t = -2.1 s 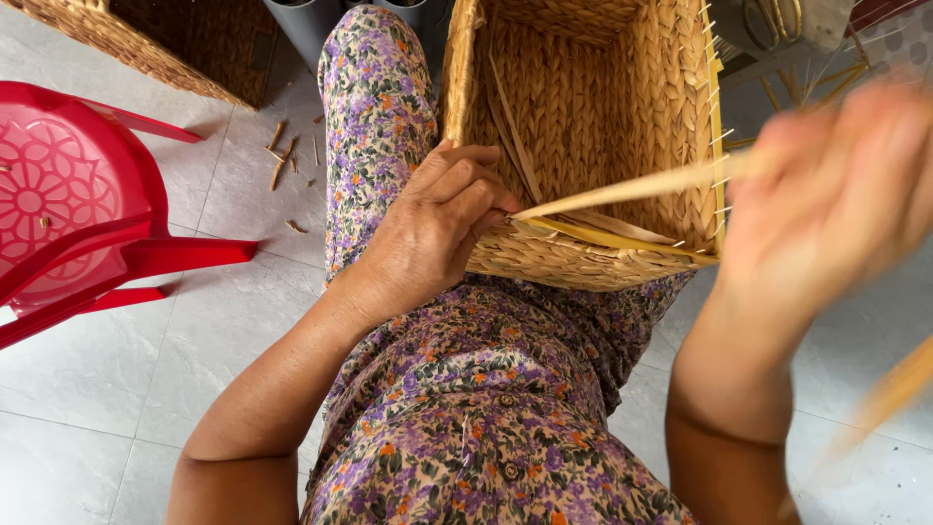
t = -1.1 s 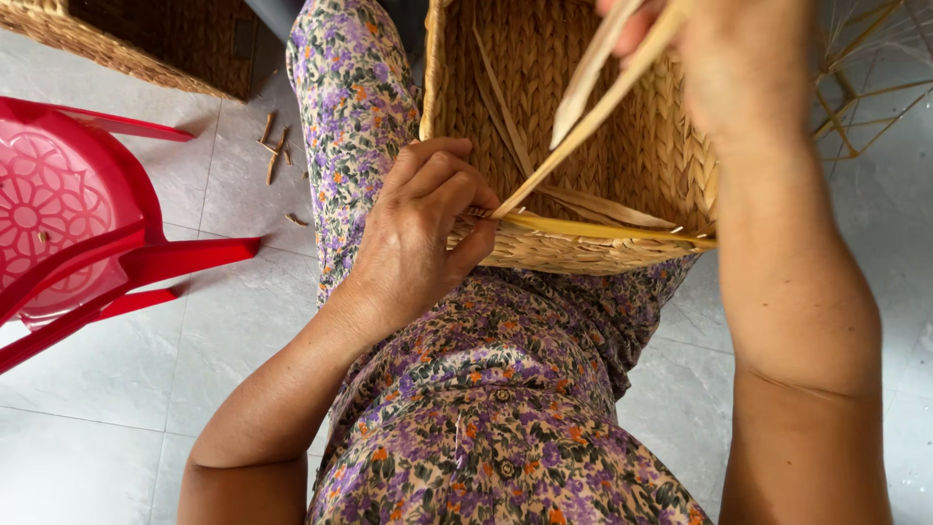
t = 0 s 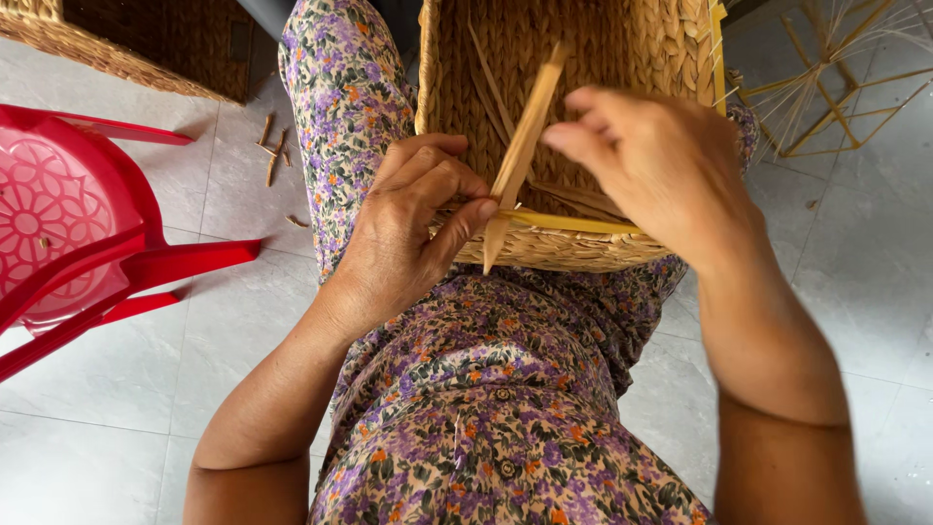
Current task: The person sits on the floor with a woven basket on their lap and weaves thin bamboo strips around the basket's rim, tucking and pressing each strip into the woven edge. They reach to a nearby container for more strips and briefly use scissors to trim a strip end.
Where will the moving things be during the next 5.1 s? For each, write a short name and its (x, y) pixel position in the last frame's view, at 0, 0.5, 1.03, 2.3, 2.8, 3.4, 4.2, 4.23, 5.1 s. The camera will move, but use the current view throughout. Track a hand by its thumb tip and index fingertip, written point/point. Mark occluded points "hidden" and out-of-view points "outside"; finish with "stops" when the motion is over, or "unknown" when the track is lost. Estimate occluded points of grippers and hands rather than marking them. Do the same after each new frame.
long flat tan weaving strip: (532, 124) (547, 365) (616, 335) hidden (568, 88) (552, 90) (548, 122) (543, 130) (487, 364)
left hand: (493, 211)/(481, 197) (490, 196)/(474, 185) (495, 190)/(482, 180) (509, 200)/(504, 189) (503, 200)/(495, 189) (504, 219)/(493, 190) (497, 199)/(490, 192) (497, 198)/(489, 193) (502, 181)/(485, 181)
right hand: (551, 145)/(561, 118) (618, 387)/(613, 399) (693, 357)/(649, 328) unknown

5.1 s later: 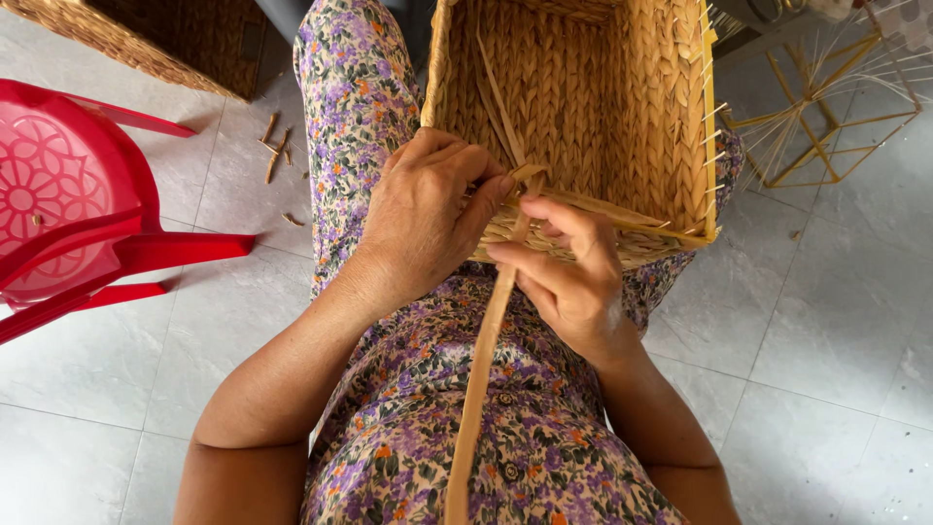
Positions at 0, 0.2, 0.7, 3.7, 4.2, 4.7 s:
long flat tan weaving strip: (481, 365) (612, 346) (505, 338) (525, 76) (538, 83) (556, 92)
left hand: (505, 184)/(488, 184) (509, 188)/(497, 179) (501, 204)/(515, 193) unknown
right hand: (516, 263)/(508, 249) (563, 294)/(567, 283) (505, 407)/(507, 387) outside unknown

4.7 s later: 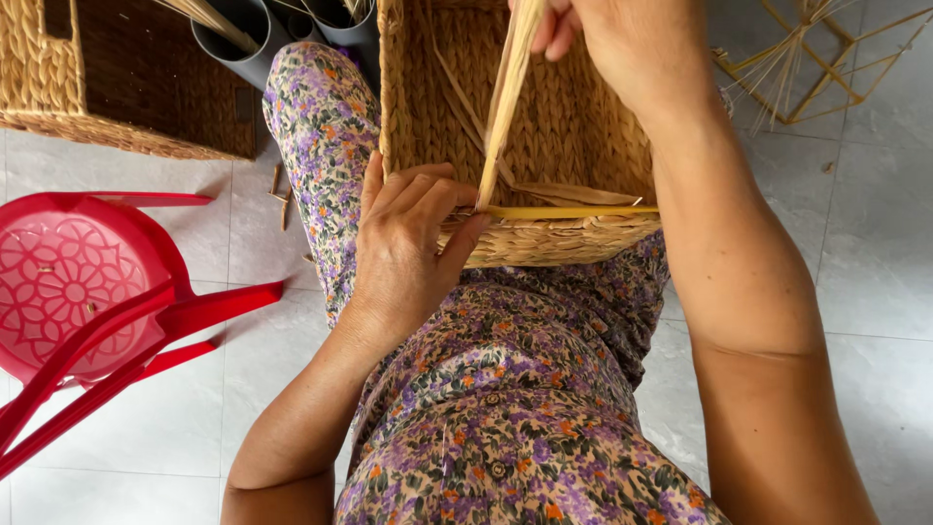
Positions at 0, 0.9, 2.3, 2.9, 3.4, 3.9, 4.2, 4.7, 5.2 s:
long flat tan weaving strip: (507, 88) (500, 107) (593, 359) (639, 375) (614, 263) (592, 160) (579, 102) (548, 120) (531, 115)
left hand: (483, 220)/(470, 198) (475, 221)/(456, 200) (473, 192)/(461, 185) (463, 203)/(489, 193) (493, 205)/(490, 193) (495, 208)/(486, 194) (491, 206)/(478, 188) (497, 210)/(485, 191) (485, 198)/(474, 195)
right hand: outside/(530, 3) (518, 16)/(504, 49) (546, 285)/(541, 275) (608, 355)/(605, 348) unknown

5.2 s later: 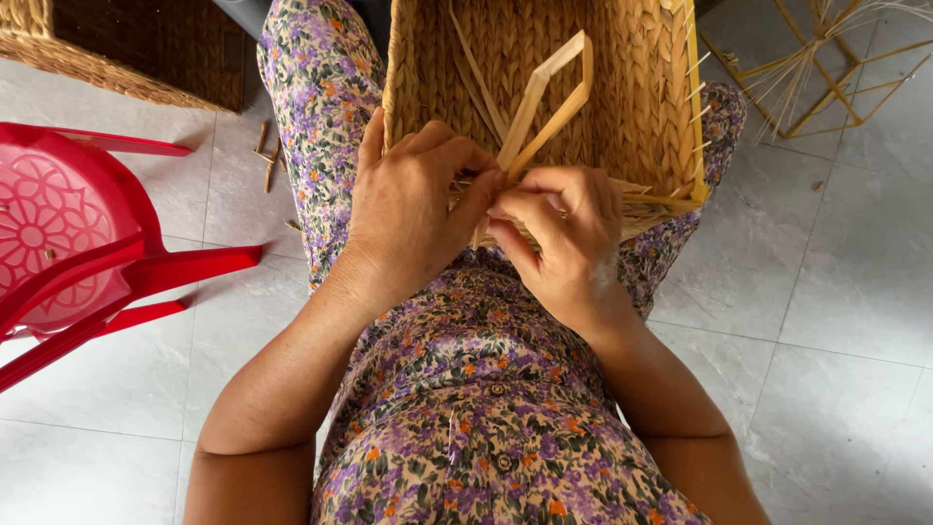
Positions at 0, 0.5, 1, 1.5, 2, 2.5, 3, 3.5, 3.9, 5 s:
long flat tan weaving strip: (554, 95) (523, 373) (679, 319) (710, 137) (530, 193) (556, 236) (699, 81) (567, 223) (640, 135) (640, 236)
left hand: (496, 178)/(484, 173) (497, 176)/(485, 170) (477, 180)/(503, 175) (510, 207)/(524, 175) (518, 188)/(515, 181) (488, 202)/(521, 174) (531, 199)/(537, 177) (514, 203)/(540, 173) (535, 204)/(565, 170) (522, 208)/(554, 177)
right hand: (490, 222)/(504, 207) (572, 299)/(564, 300) (596, 269)/(574, 255) (597, 90)/(593, 85) (549, 245)/(549, 203) (606, 253)/(587, 268) (696, 210)/(629, 206) (609, 253)/(587, 257) (771, 184)/(660, 135) (691, 241)/(660, 258)

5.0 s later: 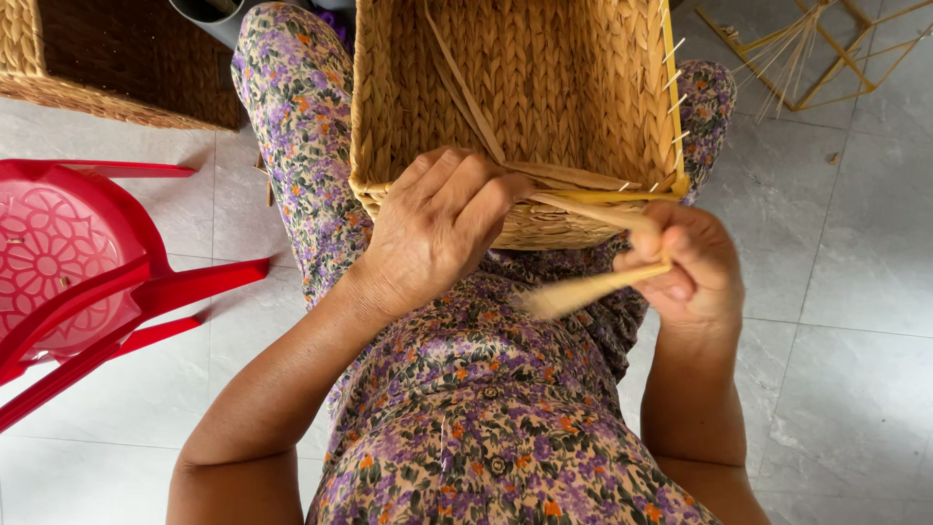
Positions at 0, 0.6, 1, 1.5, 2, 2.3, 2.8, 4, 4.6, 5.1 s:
long flat tan weaving strip: (630, 226) (548, 191) (577, 233) (717, 71) (557, 160) (533, 122) (648, 195) (575, 221) (572, 250) (629, 145)
left hand: (501, 208)/(528, 175) (537, 197)/(530, 185) (515, 205)/(533, 171) (543, 203)/(576, 163) (552, 198)/(540, 192) (538, 219)/(542, 197) (544, 201)/(563, 172) (567, 208)/(589, 174) (559, 213)/(596, 172) (564, 203)/(594, 167)
right hand: (682, 228)/(652, 248) (576, 244)/(575, 204) (643, 251)/(617, 264) (816, 168)/(684, 134) (547, 251)/(563, 200) (553, 243)/(552, 228) (702, 199)/(725, 188) (563, 229)/(588, 220) (588, 270)/(596, 241) (664, 122)/(676, 119)

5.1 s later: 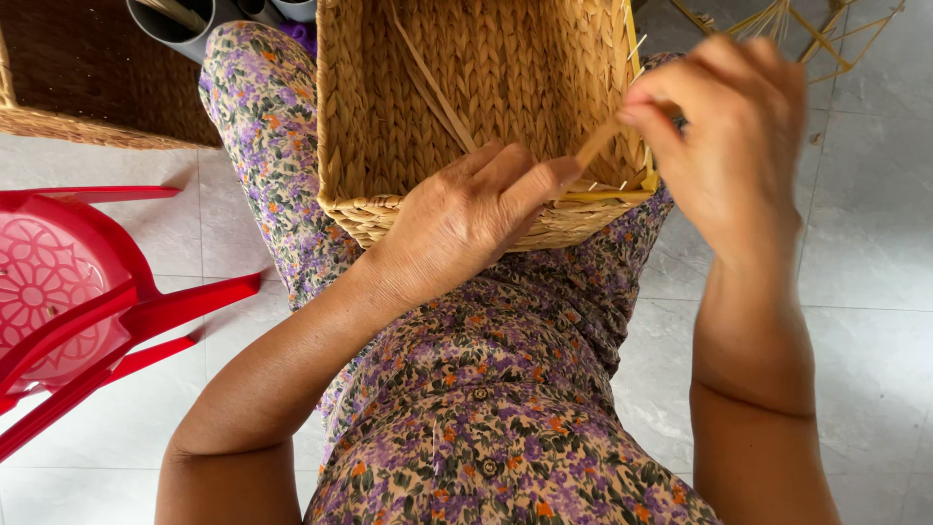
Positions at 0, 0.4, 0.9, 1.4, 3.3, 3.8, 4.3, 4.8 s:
rectangular woven basket with yellow rim: (485, 108) (482, 106) (482, 108) (480, 115) (453, 115) (451, 126) stops
long flat tan weaving strip: (598, 141) (564, 182) (543, 218) (585, 261) (608, 117) (599, 99) stops
metal scissors: hidden hidden hidden hidden hidden (635, 329) (606, 265) (607, 260)
left hand: (536, 203)/(561, 167) (533, 209)/(545, 188) (534, 207)/(549, 174) (512, 205)/(541, 191) (539, 212)/(529, 217) (538, 179)/(524, 180) (541, 166)/(532, 161) (545, 165)/(535, 163)
right hand: (630, 116)/(641, 114) (632, 111)/(629, 94) (542, 251)/(551, 226) (600, 246)/(591, 232) unknown

